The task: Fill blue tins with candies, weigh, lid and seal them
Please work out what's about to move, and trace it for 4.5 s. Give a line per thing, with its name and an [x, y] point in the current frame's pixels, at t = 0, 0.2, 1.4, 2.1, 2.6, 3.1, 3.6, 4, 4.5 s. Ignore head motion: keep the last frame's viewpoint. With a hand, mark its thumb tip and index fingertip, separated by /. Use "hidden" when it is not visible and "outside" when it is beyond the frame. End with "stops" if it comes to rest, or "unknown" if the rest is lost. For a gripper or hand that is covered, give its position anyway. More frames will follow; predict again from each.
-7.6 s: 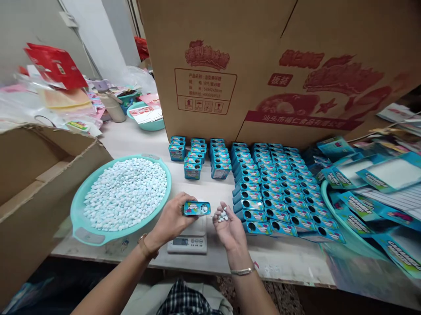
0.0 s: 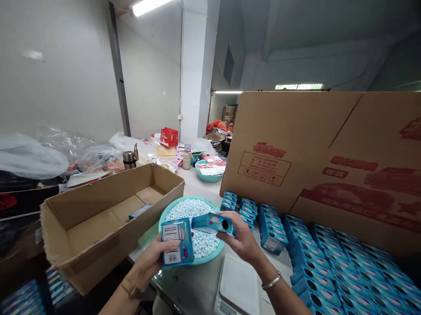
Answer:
blue candy tin: [177, 242] [176, 239] [190, 239] [183, 215] [187, 218] [185, 216] [184, 211] [187, 210] [188, 209]
blue candy tin: [212, 224] [220, 231] [201, 228] [184, 207] [185, 210] [184, 209] [184, 205] [187, 203] [188, 202]
right hand: [218, 232]/[216, 220] [223, 227]/[223, 223] [195, 245]/[208, 219] [186, 202]/[185, 204] [192, 200]/[189, 204] [193, 195]/[194, 196] [192, 193]/[192, 194] [192, 193]/[193, 195] [190, 193]/[191, 197]

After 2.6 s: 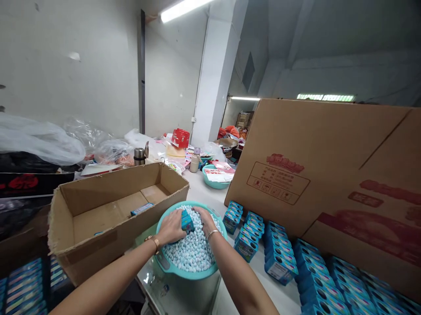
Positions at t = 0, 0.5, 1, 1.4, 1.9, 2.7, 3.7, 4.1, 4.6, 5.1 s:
blue candy tin: [186, 224] [185, 221] [184, 216] [187, 215] [189, 214] [188, 210] [188, 229] [187, 218] [186, 211] [189, 211]
blue candy tin: [185, 215] [184, 214] [186, 209] [188, 208] [189, 208] [189, 203] [190, 221] [188, 211] [187, 204] [190, 205]
left hand: [184, 232]/[184, 212] [187, 229]/[182, 209] [188, 225]/[183, 206] [186, 223]/[186, 207] [185, 222]/[187, 209] [187, 220]/[187, 205] [181, 236]/[188, 221] [189, 226]/[184, 207] [188, 221]/[187, 206] [189, 220]/[188, 207]
right hand: [194, 206]/[191, 209] [196, 200]/[196, 202] [195, 199]/[195, 199] [195, 198]/[195, 201] [192, 198]/[194, 203] [195, 196]/[193, 199] [195, 217]/[194, 217] [197, 199]/[196, 200] stops

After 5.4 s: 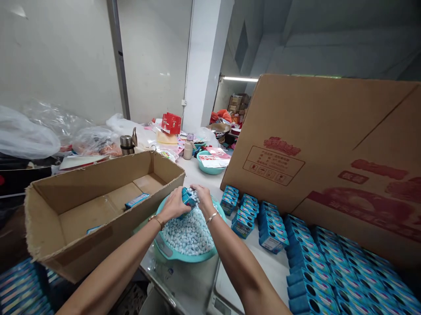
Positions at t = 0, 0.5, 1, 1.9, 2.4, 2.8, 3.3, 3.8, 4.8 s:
blue candy tin: [187, 199] [188, 203] [188, 204] [185, 210] [184, 209] [181, 214] [208, 236] [238, 279] [196, 283]
blue candy tin: [189, 192] [190, 196] [189, 197] [186, 201] [185, 199] [181, 201] [208, 219] [242, 266] [240, 273]
left hand: [188, 209]/[186, 197] [189, 211]/[186, 198] [188, 212]/[185, 197] [187, 218]/[185, 203] [186, 215]/[182, 198] [190, 215]/[183, 198] [218, 247]/[207, 214] [246, 295]/[243, 254] [202, 294]/[199, 274]
right hand: [193, 188]/[191, 189] [193, 187]/[191, 190] [194, 181]/[186, 188] [191, 190]/[185, 197] [197, 186]/[191, 191] [202, 186]/[190, 188] [255, 207]/[245, 207] [291, 266]/[287, 266] [194, 209]/[193, 213]

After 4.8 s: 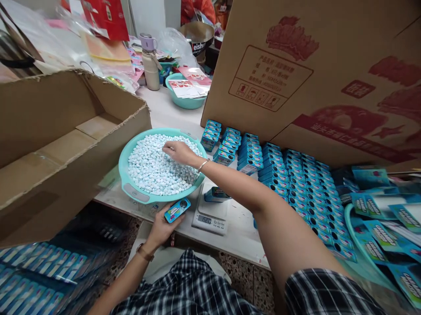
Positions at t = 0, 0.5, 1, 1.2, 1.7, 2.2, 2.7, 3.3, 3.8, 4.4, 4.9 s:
left hand: [183, 216]/[179, 202] [162, 233]/[155, 218] [220, 210]/[217, 187] [230, 198]/[230, 180] [228, 198]/[230, 186] [227, 199]/[229, 185] [213, 193]/[210, 177] [191, 242]/[199, 232] [186, 230]/[195, 221] [183, 235]/[189, 223] [227, 192]/[229, 173]
right hand: [163, 149]/[164, 153] [163, 142]/[165, 145] [253, 163]/[250, 166] [253, 167]/[248, 169] [253, 168]/[245, 169] [256, 167]/[249, 170] [254, 172]/[247, 175] [264, 198]/[257, 199] [259, 200]/[253, 200] [253, 190]/[244, 189] [249, 186]/[242, 187]

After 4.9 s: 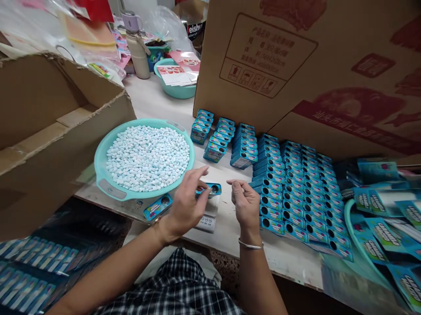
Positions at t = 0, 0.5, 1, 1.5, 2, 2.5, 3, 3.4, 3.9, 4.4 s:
blue candy tin: [158, 207] [158, 207] [158, 207] [158, 207] [158, 207] [158, 207] [160, 207] [200, 198] [206, 192] [206, 192]
blue candy tin: [210, 190] [210, 190] [211, 189] [208, 136] [199, 133] [199, 136] stops
handful of white candies: hidden hidden [245, 204] [251, 212] [251, 211] [242, 208] [230, 204] [242, 212] [245, 196] [236, 184]
left hand: [207, 190]/[208, 168] [162, 165]/[143, 132] [211, 193]/[214, 183] [204, 137]/[210, 132] [192, 129]/[198, 129] [196, 131]/[195, 118] [161, 218]/[156, 203] [195, 205]/[202, 193] [167, 212]/[157, 188] [181, 214]/[181, 195]
right hand: [234, 182]/[227, 183] [264, 194]/[256, 195] [249, 199]/[244, 200] [254, 208]/[247, 208] [254, 207]/[247, 207] [243, 205]/[239, 206] [229, 194]/[231, 197] [244, 199]/[247, 199] [248, 184]/[247, 186] [242, 169]/[237, 173]

